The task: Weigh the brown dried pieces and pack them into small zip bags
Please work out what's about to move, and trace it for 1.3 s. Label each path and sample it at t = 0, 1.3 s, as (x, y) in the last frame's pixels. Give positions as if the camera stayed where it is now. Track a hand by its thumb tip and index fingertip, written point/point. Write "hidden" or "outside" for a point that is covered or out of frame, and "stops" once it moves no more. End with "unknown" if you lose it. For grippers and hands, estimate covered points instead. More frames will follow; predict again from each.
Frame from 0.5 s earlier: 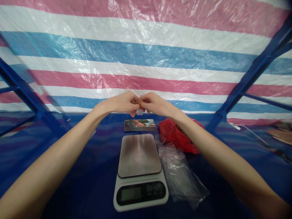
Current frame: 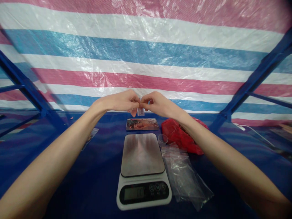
small zip bag of brown dried pieces: (141, 109) (142, 100)
left hand: (137, 109)/(138, 115) (137, 92)/(128, 99)
right hand: (141, 105)/(141, 111) (141, 88)/(137, 98)

